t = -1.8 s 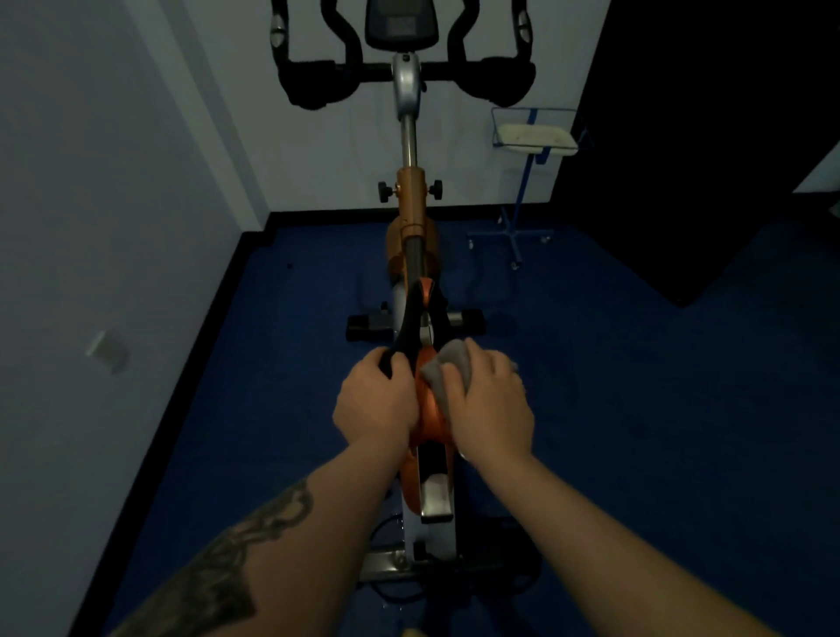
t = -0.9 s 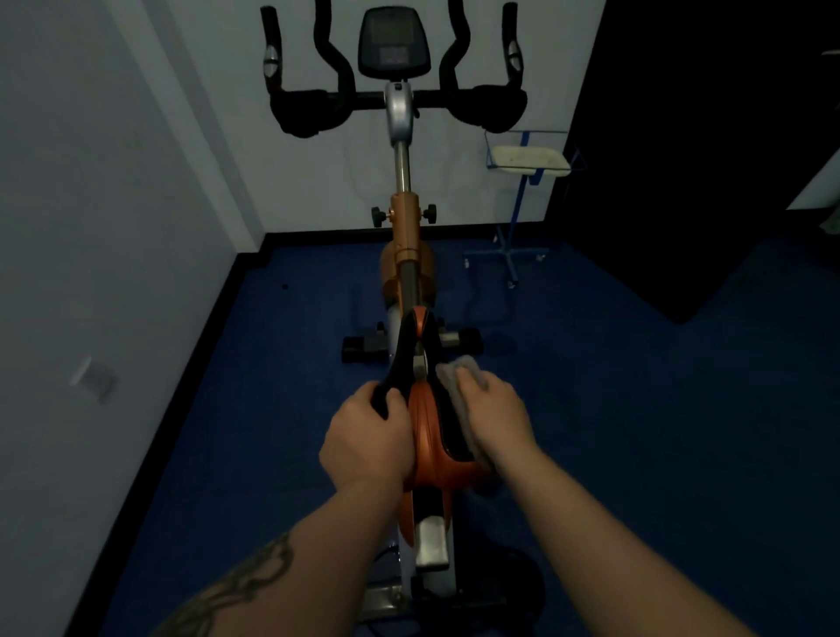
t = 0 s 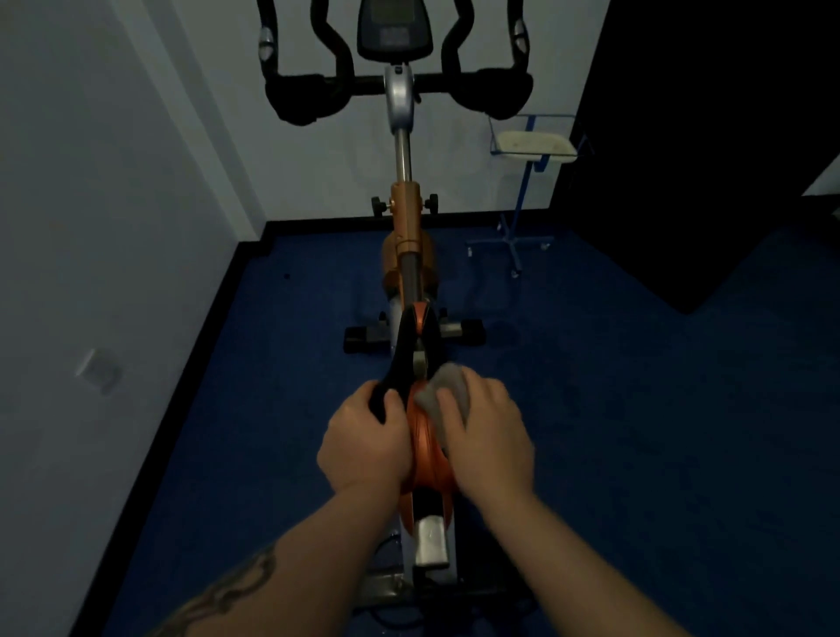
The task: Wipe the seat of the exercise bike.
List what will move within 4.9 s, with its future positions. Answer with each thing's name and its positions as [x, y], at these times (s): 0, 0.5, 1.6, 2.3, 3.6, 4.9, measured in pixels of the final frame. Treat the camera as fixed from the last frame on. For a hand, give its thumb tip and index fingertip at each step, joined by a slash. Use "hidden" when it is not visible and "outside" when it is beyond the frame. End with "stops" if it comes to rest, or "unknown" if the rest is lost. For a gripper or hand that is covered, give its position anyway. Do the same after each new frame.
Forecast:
gray cleaning cloth: [444, 393] [450, 414] [471, 403] [442, 365] [401, 310] [392, 360]
left hand: [384, 385]/[386, 385] [384, 385]/[387, 386] [383, 387]/[388, 387] [383, 388]/[391, 391] [383, 396]/[378, 376] [364, 435]/[332, 441]
right hand: [444, 386]/[457, 367] [437, 419]/[470, 377] [472, 393]/[465, 393] [448, 347]/[452, 377] [396, 296]/[408, 301] [379, 362]/[390, 375]

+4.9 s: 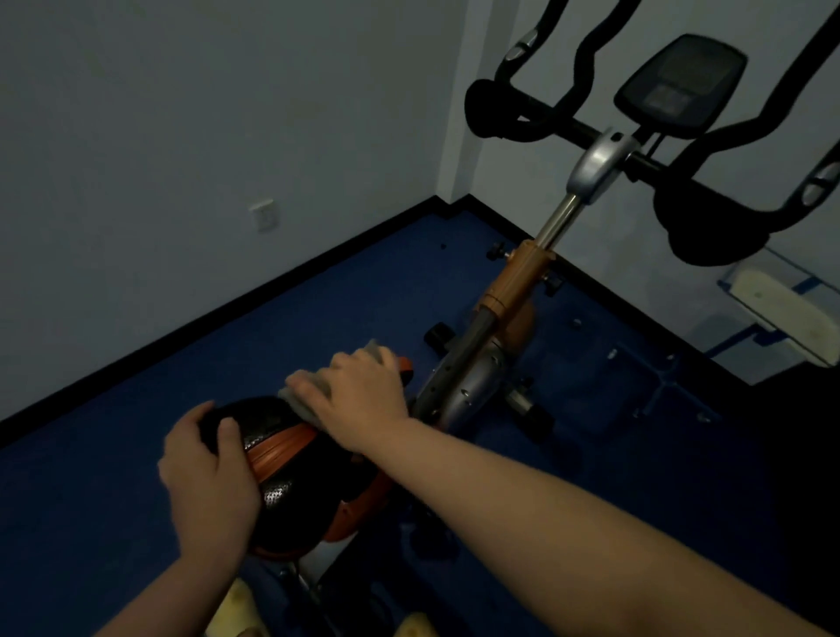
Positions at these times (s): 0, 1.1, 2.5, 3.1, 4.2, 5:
gray cleaning cloth: [322, 385] [253, 409] [223, 419] [187, 442] [258, 396] [340, 372]
left hand: [223, 419]/[210, 398] [299, 506]/[255, 455] [298, 510]/[285, 458] [297, 510]/[287, 467] [223, 435]/[219, 398] [263, 382]/[279, 391]
right hand: [293, 377]/[320, 393] [205, 392]/[234, 398] [179, 412]/[215, 418] [156, 467]/[180, 460] [253, 384]/[272, 391] [322, 371]/[340, 385]

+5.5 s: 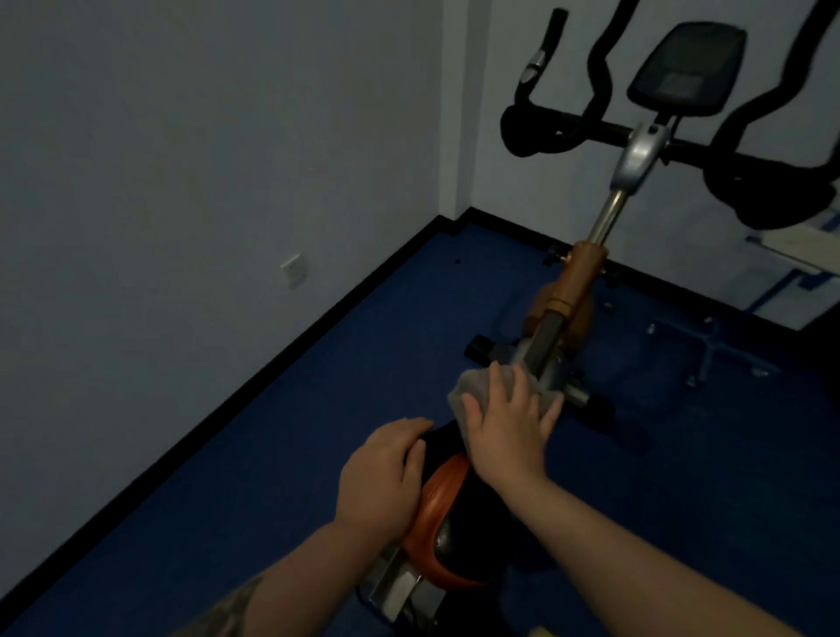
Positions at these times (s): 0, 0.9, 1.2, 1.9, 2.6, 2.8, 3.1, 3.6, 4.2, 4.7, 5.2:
gray cleaning cloth: [486, 390] [473, 465] [467, 503] [490, 475] [494, 472] [460, 520] [471, 471] [463, 494] [489, 456] [482, 455] [458, 487]
right hand: [471, 394]/[494, 366] [472, 465]/[517, 446] [449, 509]/[506, 475] [487, 472]/[504, 472] [500, 459]/[505, 466] [442, 528]/[503, 488] [455, 474]/[510, 463] [442, 499]/[500, 478] [489, 445]/[508, 460] [479, 454]/[509, 455] [440, 494]/[500, 470]

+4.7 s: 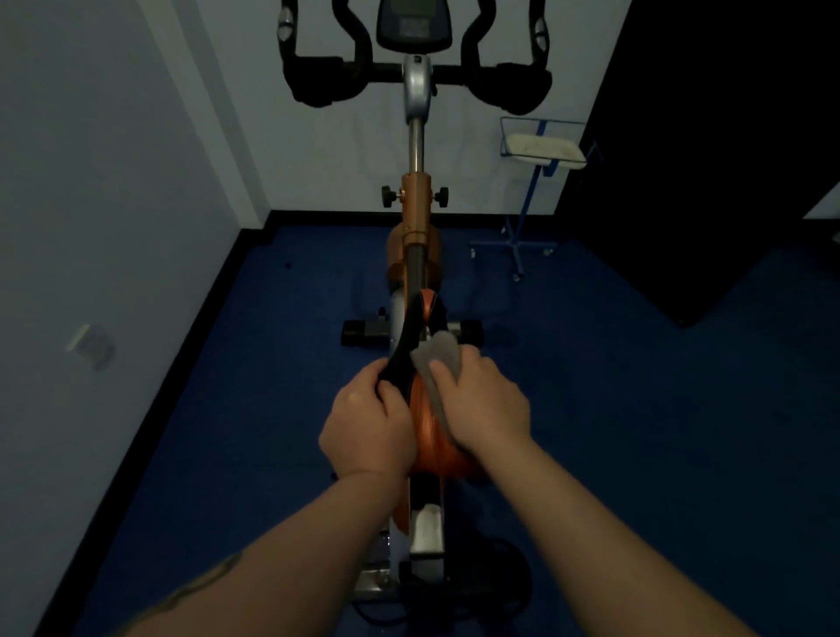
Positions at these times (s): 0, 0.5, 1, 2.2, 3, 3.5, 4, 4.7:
gray cleaning cloth: [438, 360] [440, 388] [437, 391] [457, 387] [451, 381] [444, 370] [438, 372] [442, 396]
right hand: [439, 355]/[457, 349] [432, 398]/[462, 356] [428, 404]/[461, 355] [454, 389]/[472, 364] [452, 380]/[469, 364] [446, 366]/[467, 358] [441, 364]/[458, 346] [423, 418]/[458, 367]

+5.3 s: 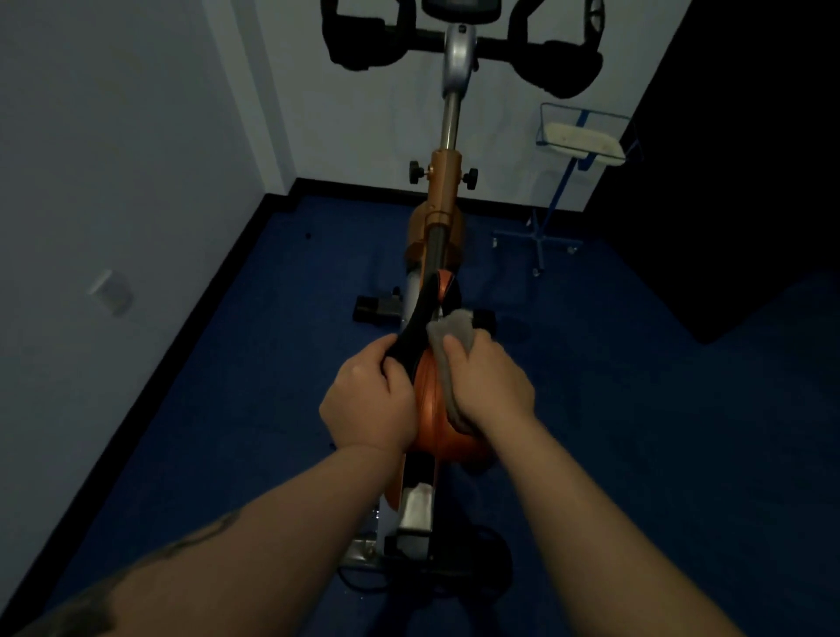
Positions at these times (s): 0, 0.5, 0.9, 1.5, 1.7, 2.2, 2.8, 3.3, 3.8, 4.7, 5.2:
gray cleaning cloth: [450, 340] [450, 313] [441, 299] [440, 326] [435, 320] [405, 315] [387, 364] [380, 404] [373, 430] [399, 453] [364, 390]
left hand: [382, 356]/[390, 331] [383, 357]/[390, 331] [383, 361]/[391, 338] [385, 359]/[392, 335] [385, 359]/[392, 333] [422, 369]/[347, 371] [516, 381]/[348, 434] [504, 383]/[364, 445] [503, 388]/[455, 401] [492, 382]/[430, 408] [473, 383]/[369, 412]
right hand: [452, 330]/[469, 334] [454, 298]/[470, 317] [437, 288]/[462, 284] [440, 320]/[463, 296] [436, 309]/[460, 279] [401, 296]/[411, 305] [380, 362]/[368, 357] [371, 408]/[333, 409] [360, 460]/[363, 446] [415, 471]/[398, 465] [333, 391]/[324, 408]

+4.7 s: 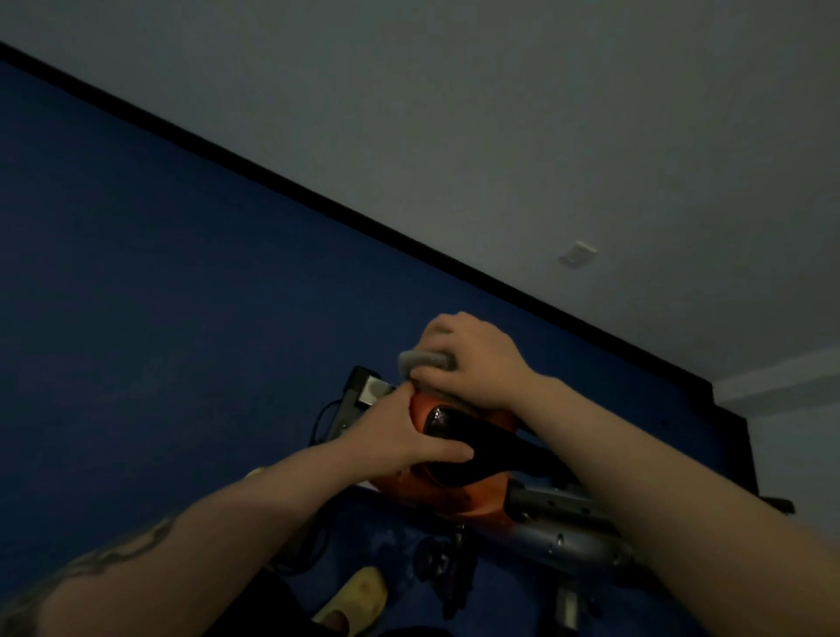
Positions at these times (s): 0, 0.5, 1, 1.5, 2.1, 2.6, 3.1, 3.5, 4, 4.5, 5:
gray cleaning cloth: [427, 361] [481, 356] [535, 399] [570, 423] [521, 426] [488, 437] [450, 456] [428, 433] [437, 392] [424, 440] [422, 442]
left hand: [474, 457]/[458, 403] [476, 424]/[463, 333] [495, 373]/[529, 372] [501, 388]/[529, 409] [493, 379]/[531, 396] [502, 386]/[537, 411] [486, 404]/[501, 456] [492, 400]/[501, 451] stops
right hand: [411, 366]/[417, 363] [483, 321]/[471, 327] [543, 380]/[534, 412] [561, 411]/[594, 419] [517, 427]/[559, 452] [478, 433]/[511, 473] [448, 450]/[433, 502] [421, 422]/[383, 464] [441, 379]/[400, 420] [421, 425]/[392, 466] [425, 427]/[398, 470]

